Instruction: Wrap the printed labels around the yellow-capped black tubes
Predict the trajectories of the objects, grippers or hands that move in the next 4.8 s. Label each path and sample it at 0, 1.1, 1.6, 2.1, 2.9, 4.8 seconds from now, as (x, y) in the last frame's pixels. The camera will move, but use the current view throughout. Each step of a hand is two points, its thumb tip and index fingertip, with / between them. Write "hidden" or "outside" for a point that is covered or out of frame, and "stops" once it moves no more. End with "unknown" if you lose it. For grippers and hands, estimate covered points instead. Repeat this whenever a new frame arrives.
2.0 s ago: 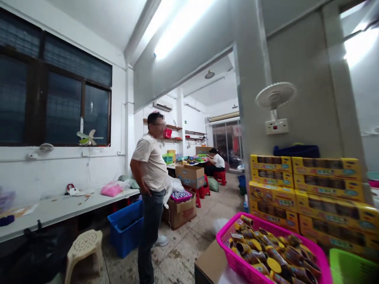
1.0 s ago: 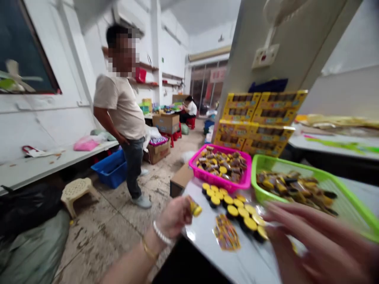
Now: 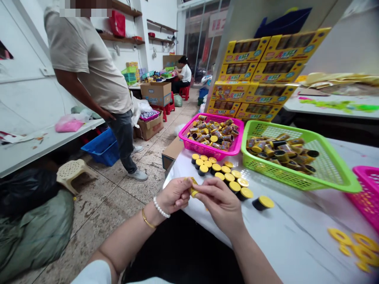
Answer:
yellow-capped black tube with printed label: (193, 188) (196, 194) (198, 192) (200, 191) (191, 199) (199, 193)
left hand: (191, 178)/(190, 188) (194, 183)/(193, 196) unknown
right hand: (196, 194)/(194, 187) (201, 198)/(200, 197) unknown

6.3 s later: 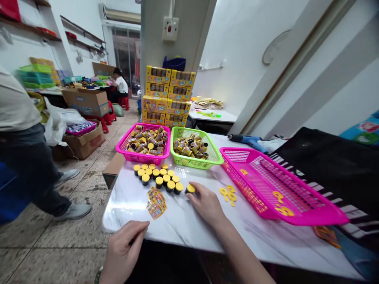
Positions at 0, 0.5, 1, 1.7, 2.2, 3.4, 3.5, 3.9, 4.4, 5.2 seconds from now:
yellow-capped black tube: hidden hidden (210, 139) (185, 204) (182, 206) (182, 206) (182, 206) (183, 207) (155, 216) (149, 221)
printed yellow label sleeve: hidden hidden hidden hidden (148, 229) (130, 220) (131, 220) (138, 224) (143, 219) (139, 221)
right hand: (189, 195)/(187, 186) (189, 137)/(191, 136) (210, 143)/(210, 133) (186, 209)/(187, 196) (151, 217)/(147, 227) (133, 219)/(135, 222) (135, 220)/(136, 225) (180, 208)/(184, 201) (155, 215)/(156, 207) (151, 223)/(153, 213)

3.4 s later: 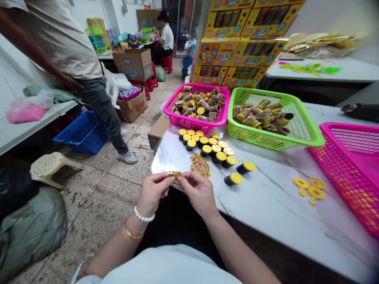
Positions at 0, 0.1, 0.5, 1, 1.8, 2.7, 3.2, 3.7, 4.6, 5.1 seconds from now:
yellow-capped black tube: (233, 179) (233, 179) (234, 181) (201, 179) (194, 181) hidden hidden (182, 152) (186, 160) (188, 164)
printed yellow label sleeve: (174, 175) (175, 175) (181, 181) (187, 178) (184, 178) hidden hidden (170, 152) (179, 159) (184, 163)
left hand: (175, 178)/(174, 177) (177, 178)/(174, 181) (179, 178)/(175, 180) (186, 175)/(181, 177) (194, 182)/(191, 173) unknown
right hand: (178, 176)/(178, 178) (179, 177)/(180, 181) (230, 180)/(235, 175) (203, 178)/(201, 172) (196, 184)/(200, 176) unknown

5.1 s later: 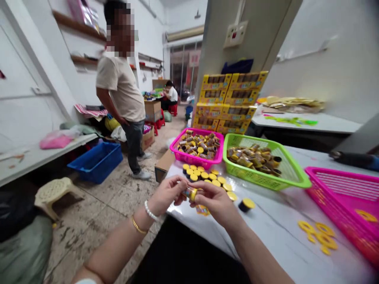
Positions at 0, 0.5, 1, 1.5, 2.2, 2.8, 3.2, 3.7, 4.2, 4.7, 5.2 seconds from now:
yellow-capped black tube: (191, 194) (190, 202) (191, 202) (206, 197) hidden hidden hidden hidden hidden hidden hidden
printed yellow label sleeve: (188, 192) (188, 199) (189, 201) (204, 195) hidden hidden hidden hidden hidden hidden hidden
printed yellow label sleeve: hidden hidden hidden hidden hidden hidden (205, 209) (215, 201) (209, 208) (202, 211) (195, 211)
left hand: (186, 181)/(189, 186) (185, 192)/(186, 200) (188, 192)/(188, 203) (188, 196)/(195, 207) (205, 203)/(205, 204) (205, 208)/(209, 207) (193, 202)/(194, 201) (206, 210)/(208, 211) (202, 203)/(202, 211) (203, 208)/(199, 212) (196, 206)/(193, 212)
right hand: (194, 199)/(191, 187) (194, 205)/(193, 195) (191, 207)/(193, 200) (211, 194)/(213, 192) (239, 209)/(241, 201) (210, 203)/(208, 211) (211, 206)/(212, 219) (219, 206)/(215, 210) (214, 212)/(214, 229) (206, 215)/(205, 229) (211, 210)/(214, 204)

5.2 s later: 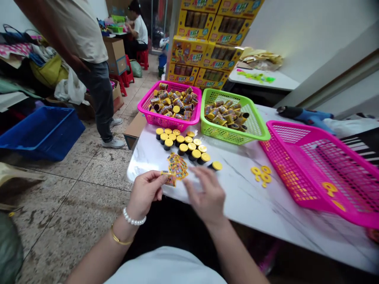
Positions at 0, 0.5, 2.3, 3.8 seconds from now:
yellow-capped black tube: (215, 166) (197, 178) (178, 186) (172, 186)
printed yellow label sleeve: (169, 180) (180, 176) (173, 184) (170, 183)
left hand: (170, 176)/(167, 180) (179, 172)/(173, 174) (185, 189)/(181, 179) (173, 175)/(168, 186)
right hand: (187, 176)/(189, 168) (203, 179)/(196, 168) (184, 189)/(182, 178) (175, 191)/(175, 175)

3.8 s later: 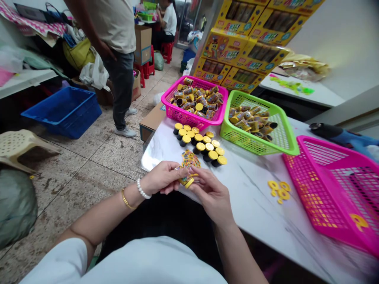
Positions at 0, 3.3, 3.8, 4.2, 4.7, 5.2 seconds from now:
yellow-capped black tube: (188, 179) hidden hidden hidden (201, 180) hidden
printed yellow label sleeve: (186, 177) hidden hidden hidden (196, 178) hidden

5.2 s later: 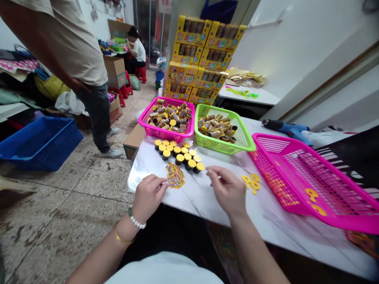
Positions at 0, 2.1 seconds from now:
left hand: (168, 183)/(169, 182) (173, 184)/(167, 191)
right hand: (210, 166)/(209, 164) (194, 175)/(192, 180)

